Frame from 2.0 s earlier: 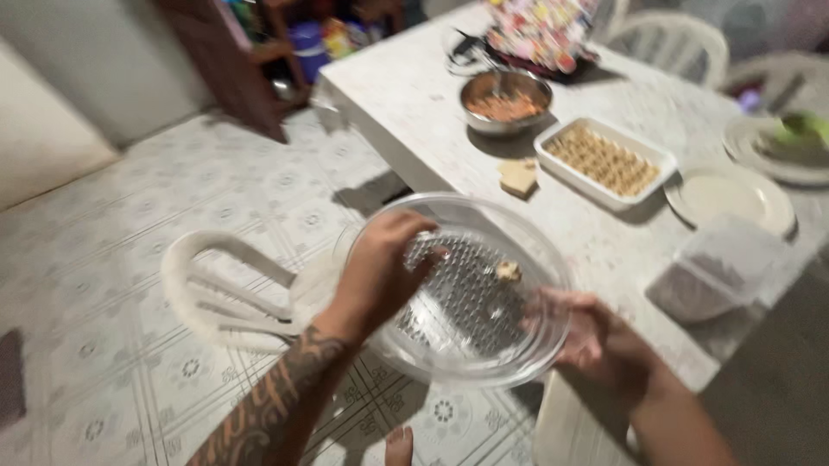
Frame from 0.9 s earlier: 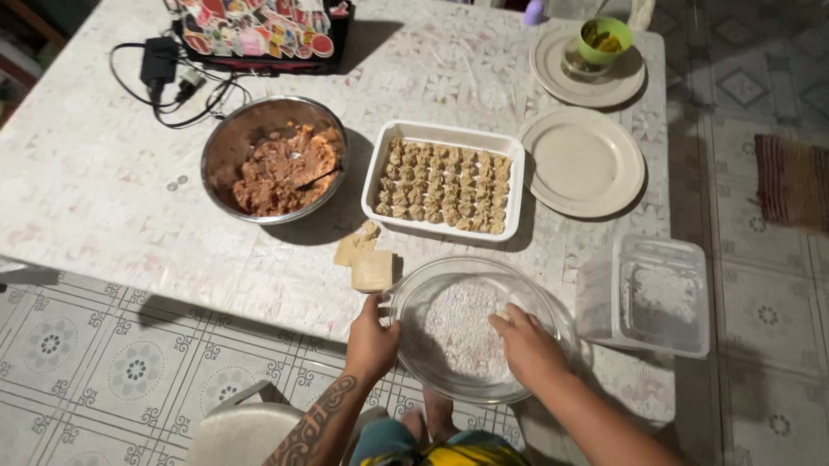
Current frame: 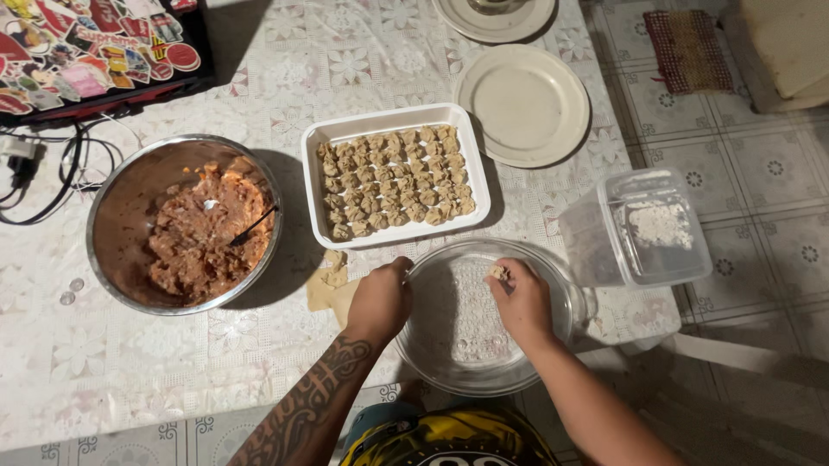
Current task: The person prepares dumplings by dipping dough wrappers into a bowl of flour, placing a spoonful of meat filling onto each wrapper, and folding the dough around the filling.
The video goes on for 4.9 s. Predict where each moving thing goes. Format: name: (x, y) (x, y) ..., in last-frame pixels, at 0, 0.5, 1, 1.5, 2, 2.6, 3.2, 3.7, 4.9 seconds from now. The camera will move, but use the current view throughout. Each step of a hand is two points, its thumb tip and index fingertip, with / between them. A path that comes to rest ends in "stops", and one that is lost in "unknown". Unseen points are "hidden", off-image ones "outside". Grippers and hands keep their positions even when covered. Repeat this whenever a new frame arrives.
clear glass dish: (487, 317) (482, 310) (488, 313) (487, 305) (501, 299) stops
stack of square dough wrappers: (347, 306) (347, 306) hidden hidden hidden (379, 320) (281, 279) (223, 310) (305, 280)
left hand: (401, 281)/(409, 267) (394, 277)/(402, 261) (377, 328)/(374, 268) (381, 316)/(391, 277) (396, 326)/(394, 272) (373, 335)/(368, 305) (264, 279)/(267, 259) (169, 254)/(241, 262) (211, 262)/(297, 242)
right hand: (486, 279)/(498, 263) (476, 265)/(487, 250) (511, 252)/(514, 233) (491, 242)/(489, 236) (507, 240)/(505, 231) (487, 253)/(491, 223) (348, 311)/(358, 298) (337, 305)/(316, 290) (312, 314)/(309, 257)

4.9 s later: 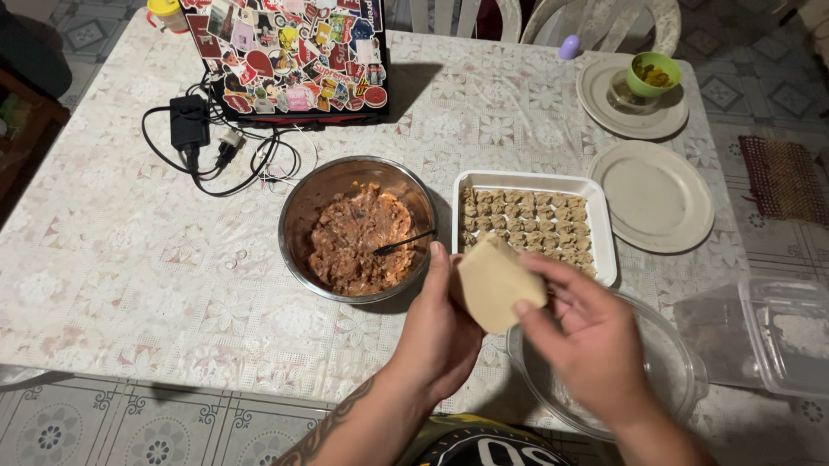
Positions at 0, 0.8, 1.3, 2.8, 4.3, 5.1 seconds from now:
stack of square dough wrappers: (497, 283) (495, 304) (498, 312) (523, 305) (506, 340) (507, 354)
left hand: (431, 249)/(488, 253) (494, 285)/(508, 263) (496, 281)/(519, 260) (544, 323)/(527, 279) (498, 313)/(498, 296) (496, 313)/(509, 315)
right hand: (515, 309)/(520, 262) (534, 367)/(530, 322) (546, 358)/(533, 337) (555, 320)/(549, 311) (523, 322)/(520, 315) (522, 356)/(516, 332)

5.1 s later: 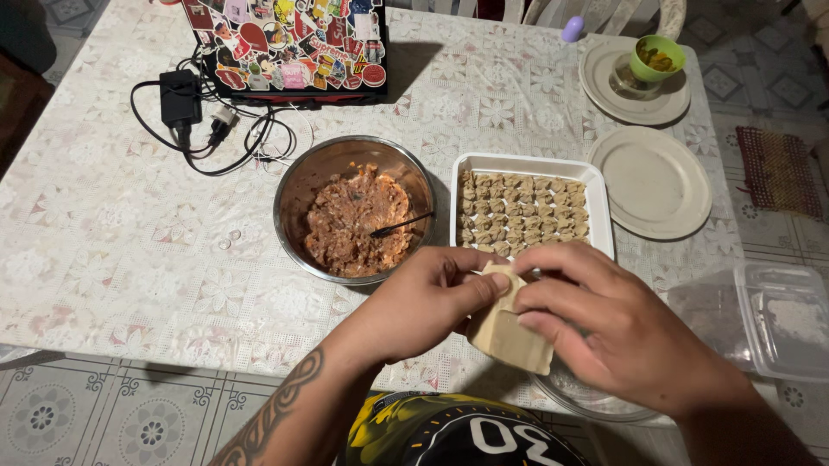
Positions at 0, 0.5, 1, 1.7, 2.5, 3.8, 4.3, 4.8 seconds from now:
stack of square dough wrappers: (512, 324) (511, 329) (504, 322) (507, 320) (503, 323) (487, 277) (490, 293) (489, 294)
left hand: (501, 283)/(513, 287) (500, 282)/(515, 288) (495, 278)/(504, 260) (500, 289)/(505, 258) (499, 294)/(504, 262) (491, 282)/(484, 238) (506, 285)/(492, 256) (487, 282)/(491, 263)
right hand: (528, 325)/(523, 301) (527, 327)/(524, 312) (518, 338)/(516, 319) (517, 323)/(512, 304) (517, 334)/(520, 323) (511, 268)/(512, 254) (510, 268)/(509, 268) (504, 294)/(502, 256)

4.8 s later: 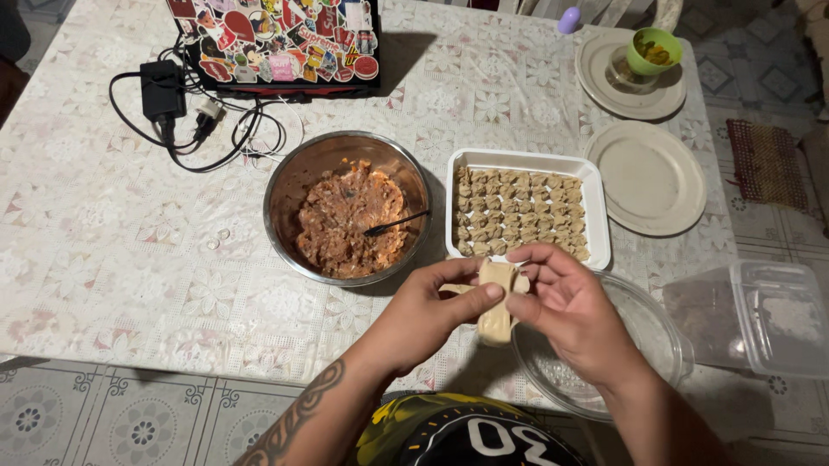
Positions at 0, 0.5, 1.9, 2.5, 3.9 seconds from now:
stack of square dough wrappers: (495, 303) (489, 302) (493, 288) (492, 289) (478, 263)
thin dough wrapper sheet: hidden hidden (512, 276) (514, 275) (506, 260)
left hand: (494, 291)/(495, 269) (490, 291)/(496, 260) (510, 320)/(495, 255) (506, 315)/(495, 258) (492, 275)/(477, 226)
right hand: (511, 303)/(508, 263) (507, 318)/(506, 252) (513, 292)/(520, 278) (512, 292)/(518, 266) (512, 266)/(507, 248)

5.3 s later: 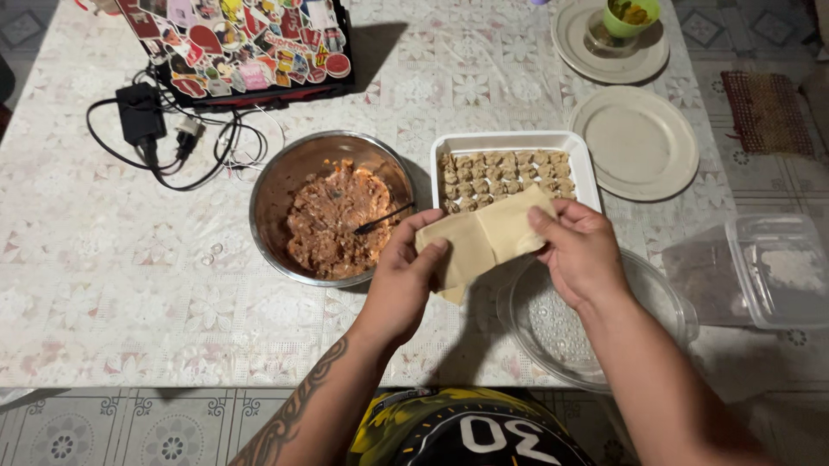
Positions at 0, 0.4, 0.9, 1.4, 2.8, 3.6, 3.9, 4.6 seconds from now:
stack of square dough wrappers: (453, 250) (442, 316) (441, 336) stops
thin dough wrapper sheet: (517, 223) (543, 231) (517, 250) (540, 168) (530, 209) (543, 199) (517, 238) (527, 232)
left hand: (442, 241)/(444, 218) (434, 308)/(441, 292) (468, 277)/(459, 257) (534, 187)/(532, 161) (526, 180)/(527, 176) (525, 213)/(534, 200) (518, 207)/(516, 196) (524, 206)/(523, 199)
right hand: (533, 212)/(531, 207) (551, 221)/(548, 214) (517, 241)/(510, 232) (575, 180)/(565, 124) (544, 192)/(547, 152) (575, 178)/(555, 156) (554, 213)/(532, 185) (550, 224)/(550, 201)

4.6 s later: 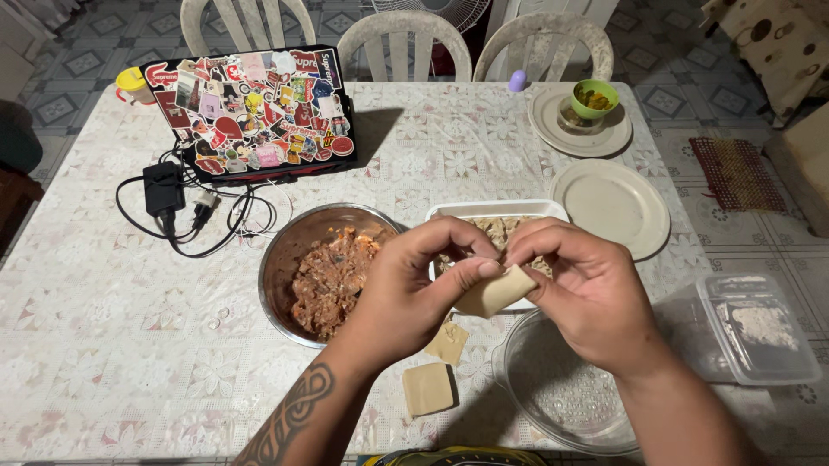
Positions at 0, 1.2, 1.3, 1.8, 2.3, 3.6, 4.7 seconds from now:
thin dough wrapper sheet: (496, 290) (498, 292) (500, 291) (510, 287) (507, 287) (516, 254) (508, 258)
left hand: (491, 268)/(491, 262) (494, 277)/(485, 276) (492, 269)/(486, 271) (510, 272)/(515, 258) (498, 252)/(499, 258) (512, 255)/(517, 242) (487, 228)/(490, 235)
right hand: (517, 283)/(514, 263) (525, 291)/(519, 275) (530, 279)/(527, 271) (530, 268)/(523, 260) (528, 264)/(520, 251) (531, 234)/(530, 229) (534, 232)/(530, 234)

